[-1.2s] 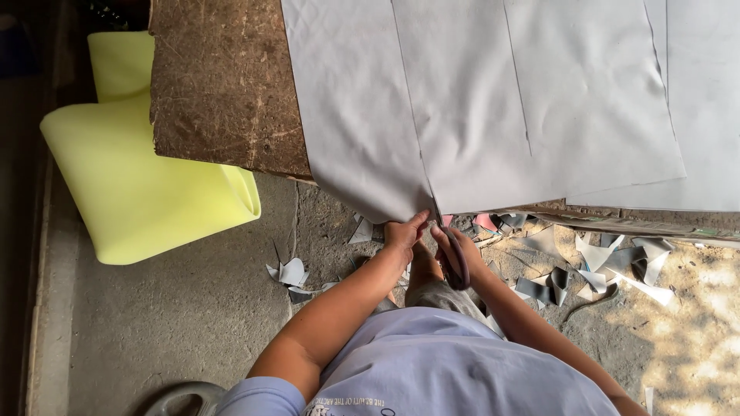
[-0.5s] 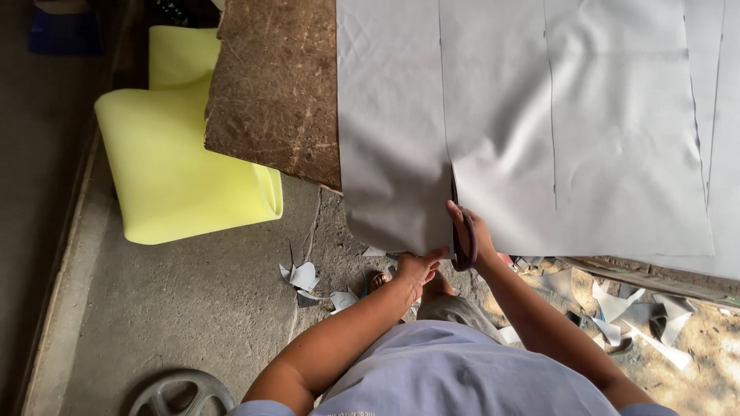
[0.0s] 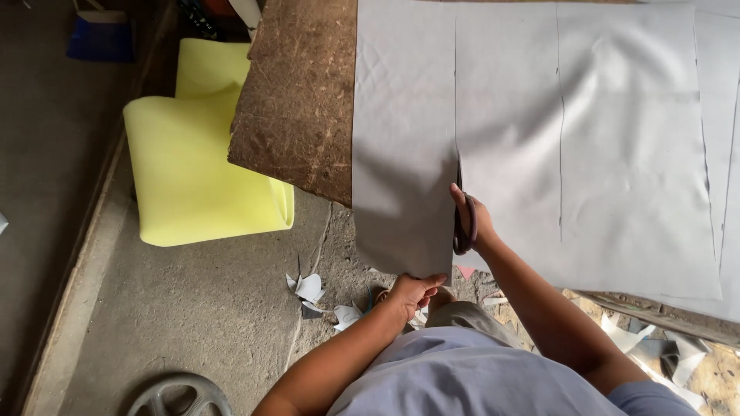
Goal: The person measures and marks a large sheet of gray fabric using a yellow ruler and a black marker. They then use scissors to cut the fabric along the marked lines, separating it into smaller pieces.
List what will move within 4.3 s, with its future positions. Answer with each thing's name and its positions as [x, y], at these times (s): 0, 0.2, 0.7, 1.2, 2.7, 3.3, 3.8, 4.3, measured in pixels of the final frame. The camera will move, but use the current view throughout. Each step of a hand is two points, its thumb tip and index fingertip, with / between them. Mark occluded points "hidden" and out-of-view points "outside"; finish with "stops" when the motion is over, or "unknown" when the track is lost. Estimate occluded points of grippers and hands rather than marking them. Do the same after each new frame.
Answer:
dark-handled scissors: [462, 208] [460, 194] [451, 162] [459, 120] [583, 223] [569, 349] [566, 320] [560, 300]
gray fabric strip: [404, 139] [403, 140] [394, 129] [402, 131] [394, 111] stops
left hand: [452, 276]/[435, 282] [444, 275]/[427, 280] [413, 267]/[384, 275] [405, 273]/[376, 280] [455, 295]/[443, 280] [535, 264]/[524, 270] [536, 272]/[521, 276] [538, 285]/[523, 286]
right hand: [451, 185]/[453, 213] [445, 171]/[447, 199] [443, 138]/[449, 171] [449, 98]/[453, 133] [561, 216]/[560, 224] [558, 335]/[548, 354] [555, 299]/[546, 318] [555, 275]/[543, 295]

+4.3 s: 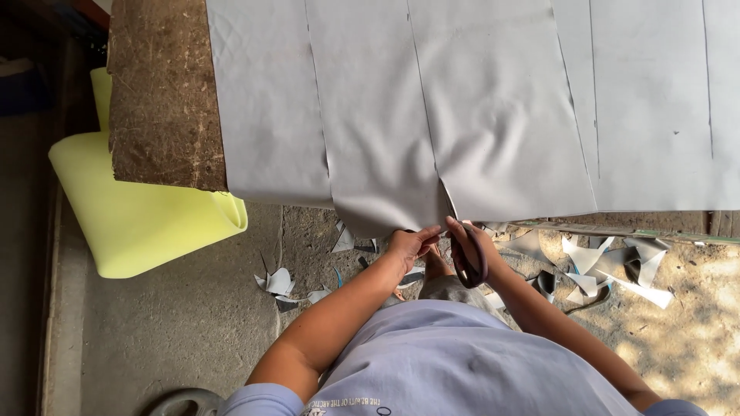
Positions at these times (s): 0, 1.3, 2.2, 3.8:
dark-handled scissors: [461, 237] [428, 151] [418, 83] [577, 36]
gray fabric strip with black backing: [375, 116] [362, 111] [363, 94] hidden
left hand: [445, 228]/[435, 233] [405, 255]/[391, 249] [379, 243]/[371, 244] unknown
right hand: [449, 214]/[449, 237] [408, 130]/[419, 160] [402, 60]/[414, 93] [566, 56]/[590, 47]

